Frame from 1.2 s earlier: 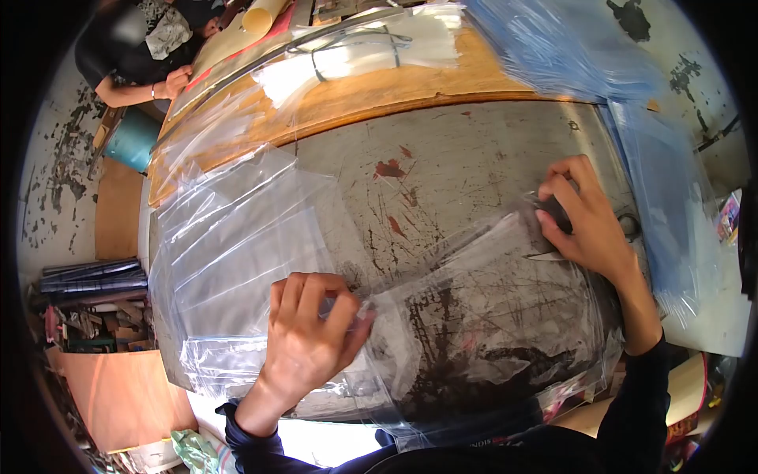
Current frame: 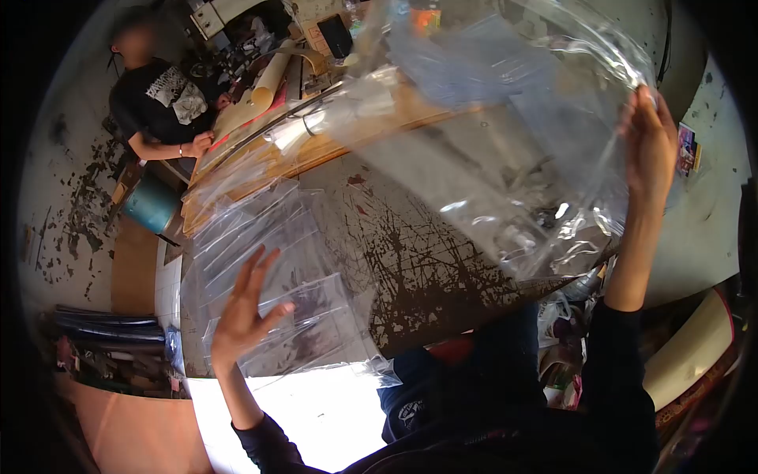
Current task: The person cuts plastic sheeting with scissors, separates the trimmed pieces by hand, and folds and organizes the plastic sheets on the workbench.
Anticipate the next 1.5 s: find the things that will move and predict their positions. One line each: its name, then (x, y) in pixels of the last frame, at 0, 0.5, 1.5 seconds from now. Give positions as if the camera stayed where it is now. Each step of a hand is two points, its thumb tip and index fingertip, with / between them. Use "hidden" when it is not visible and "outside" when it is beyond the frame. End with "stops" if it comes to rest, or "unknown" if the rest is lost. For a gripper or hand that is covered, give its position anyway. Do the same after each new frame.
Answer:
clear plastic sheet: (509, 148) (598, 140) (581, 148)
right hand: (646, 97)/(638, 92) (663, 139)/(676, 129) (594, 170)/(581, 154)

